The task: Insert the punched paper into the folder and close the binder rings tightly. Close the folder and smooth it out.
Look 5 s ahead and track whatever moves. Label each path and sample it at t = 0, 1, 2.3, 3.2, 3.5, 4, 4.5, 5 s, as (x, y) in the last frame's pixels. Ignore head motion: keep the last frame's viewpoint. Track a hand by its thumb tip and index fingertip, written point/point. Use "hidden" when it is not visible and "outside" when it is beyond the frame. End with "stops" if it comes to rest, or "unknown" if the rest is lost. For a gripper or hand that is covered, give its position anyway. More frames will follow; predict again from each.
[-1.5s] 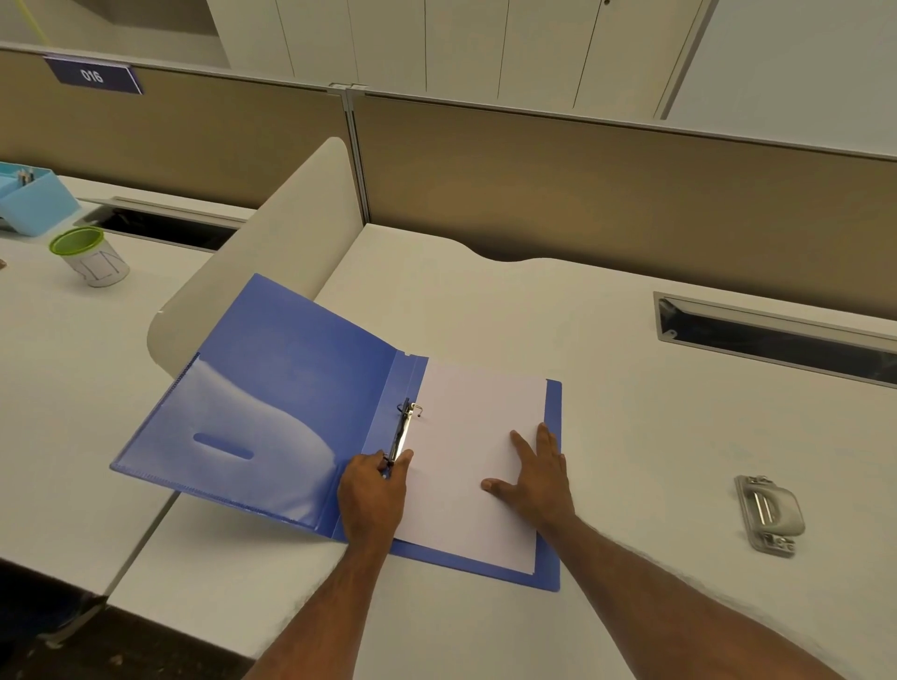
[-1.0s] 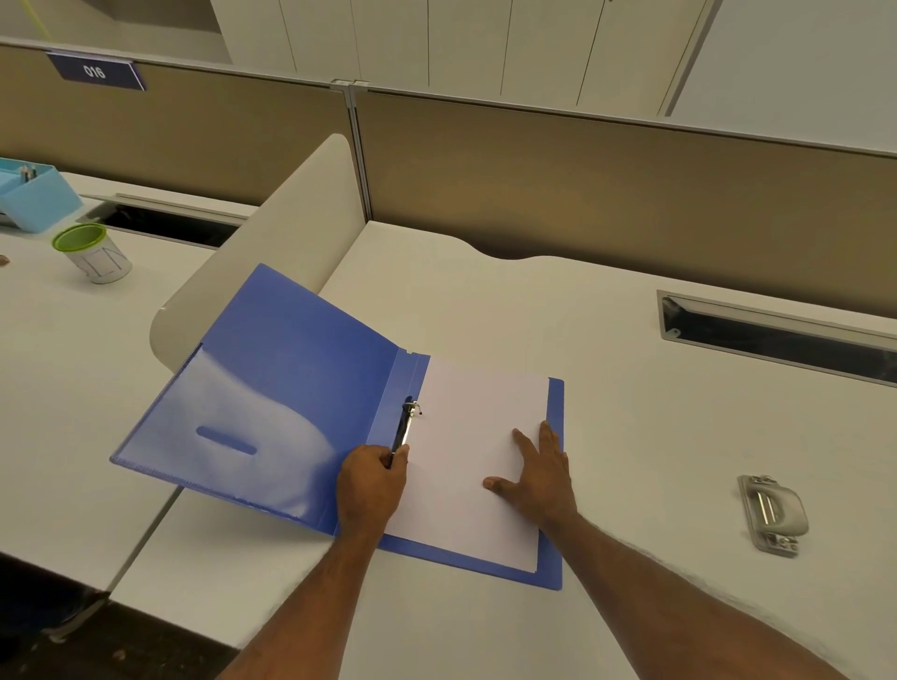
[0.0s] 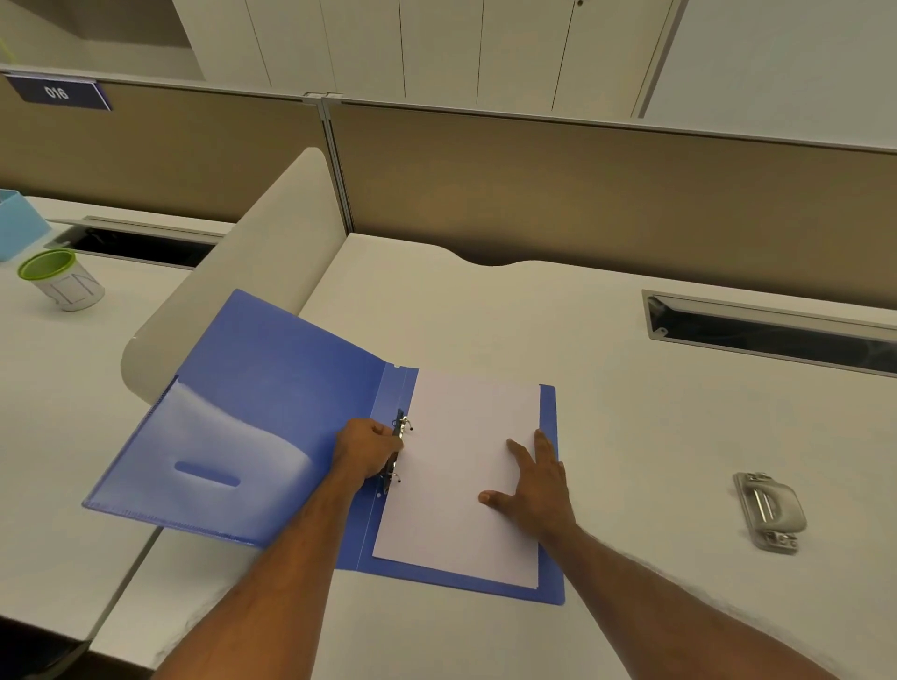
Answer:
blue ring binder folder: (348, 437) (348, 444) (343, 449) (343, 450) (343, 451) (343, 461) stops
white punched paper sheets: (467, 472) (468, 473) (468, 476) (466, 473) (465, 473) (460, 474) (406, 467) (407, 469)
left hand: (399, 441)/(393, 448) (407, 450)/(402, 446) (411, 466)/(400, 455) (411, 464)/(403, 471) (411, 462)/(404, 468) (449, 433)/(442, 446) (282, 411)/(278, 417) (308, 420)/(286, 393)
right hand: (479, 490)/(514, 435) (481, 490)/(515, 436) (495, 497)/(548, 451) (519, 464)/(533, 453) (526, 453)/(529, 449) (454, 465)/(439, 449) (481, 512)/(543, 495) (486, 510)/(540, 484)

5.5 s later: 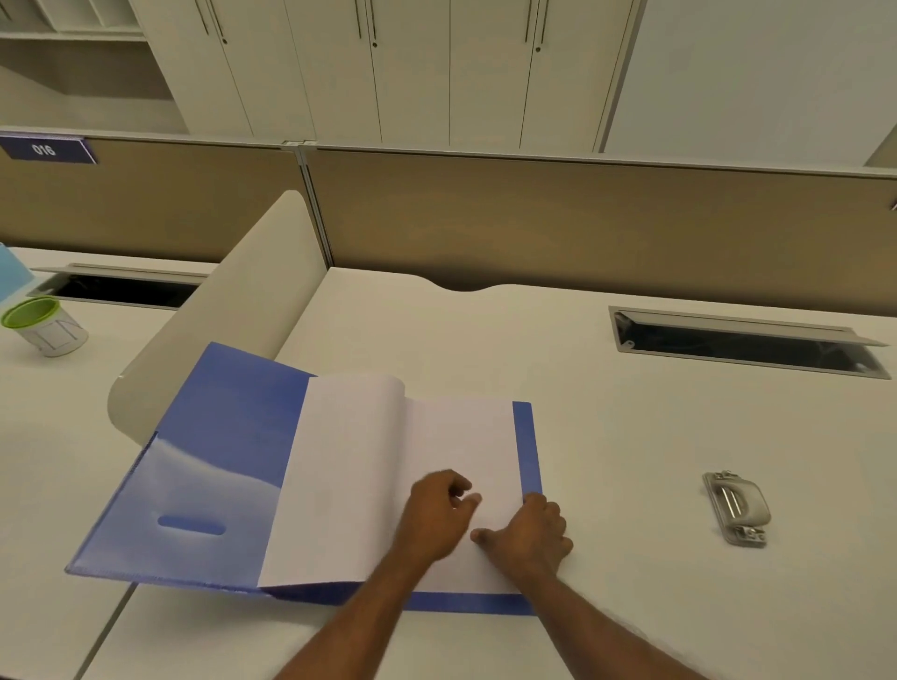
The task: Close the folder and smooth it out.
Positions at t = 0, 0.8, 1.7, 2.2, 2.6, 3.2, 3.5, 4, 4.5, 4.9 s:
left hand: (478, 493)/(468, 484) (496, 473)/(491, 489) (473, 462)/(461, 477) (438, 468)/(430, 467) (436, 476)/(415, 472) (308, 473)/(284, 457) (299, 475)/(282, 448) (493, 465)/(488, 475) (452, 466)/(455, 488) (312, 454)/(307, 461)
right hand: (470, 524)/(527, 497) (499, 496)/(494, 480) (493, 486)/(482, 485) (491, 500)/(501, 492) (495, 509)/(514, 494) (503, 504)/(517, 481) (505, 504)/(517, 487) (474, 505)/(485, 469) (496, 496)/(501, 482) (507, 504)/(516, 488)

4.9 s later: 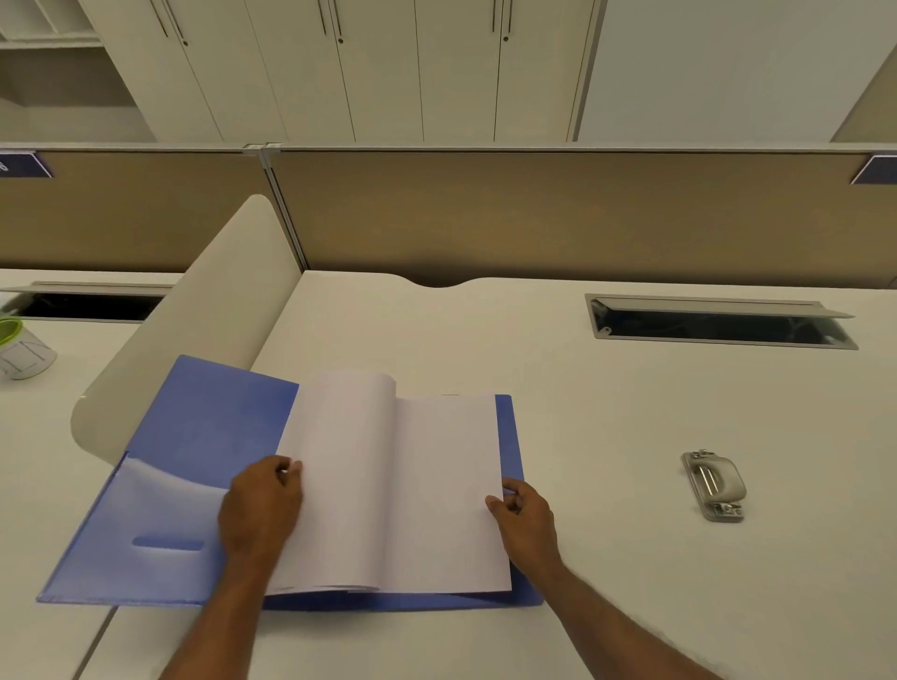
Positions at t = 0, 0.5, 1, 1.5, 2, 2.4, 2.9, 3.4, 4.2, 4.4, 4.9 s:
blue ring binder folder: (301, 491) (301, 491) (301, 491) (301, 491) (301, 491) (301, 491) (301, 491) (301, 491) (301, 491) (309, 497) (327, 493)
white punched paper sheets: (388, 488) (375, 491) (370, 485) (346, 483) (318, 485) (317, 484) (371, 481) (424, 490) (438, 492) stops
left hand: (289, 462)/(285, 470) (256, 480)/(243, 473) (478, 463)/(468, 477) (362, 459)/(361, 448) (261, 487)/(260, 485) (315, 496)/(257, 462) (380, 505)/(333, 452) (490, 547)/(450, 471) (251, 472)/(209, 440) (210, 475)/(141, 462) (177, 426)/(149, 415)
right hand: (489, 498)/(498, 482) (487, 511)/(498, 480) (485, 487)/(470, 465) (476, 504)/(485, 476) (474, 529)/(483, 481) (470, 530)/(482, 482) (460, 508)/(482, 479) (449, 475)/(473, 442) (475, 513)/(502, 464) (476, 534)/(500, 473) (486, 528)/(505, 480)

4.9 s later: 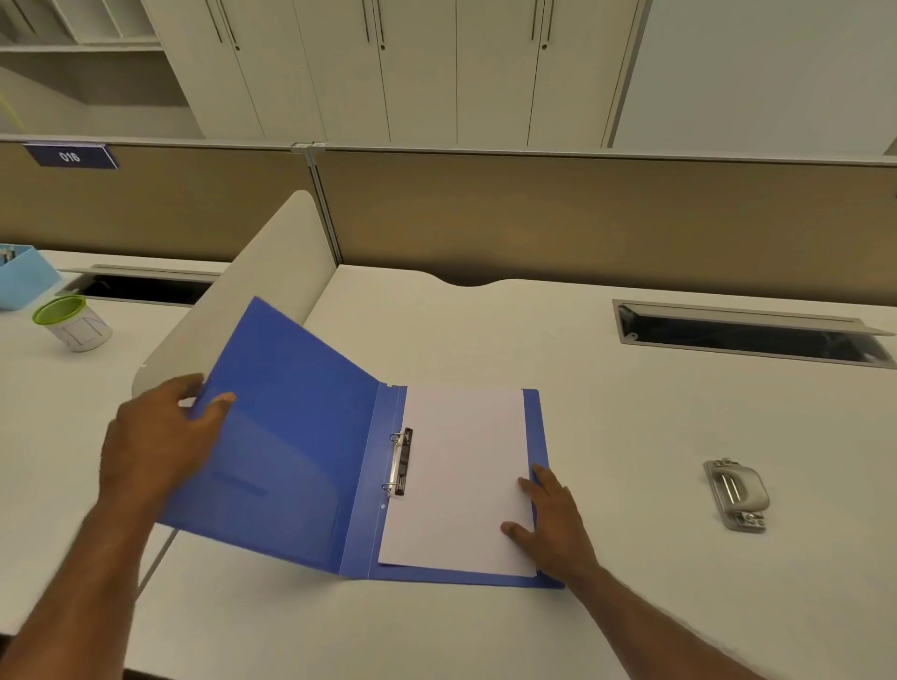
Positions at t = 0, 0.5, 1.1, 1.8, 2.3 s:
blue ring binder folder: (362, 460) (441, 473) (477, 476) stops
left hand: (227, 395)/(202, 383) (378, 396)/(401, 377) (481, 513)/(451, 445) (488, 518)/(455, 447) (508, 474)/(487, 420)
right hand: (503, 518)/(524, 473) (510, 475)/(512, 460) (516, 514)/(545, 472) (514, 535)/(534, 484) (595, 490)/(608, 476)

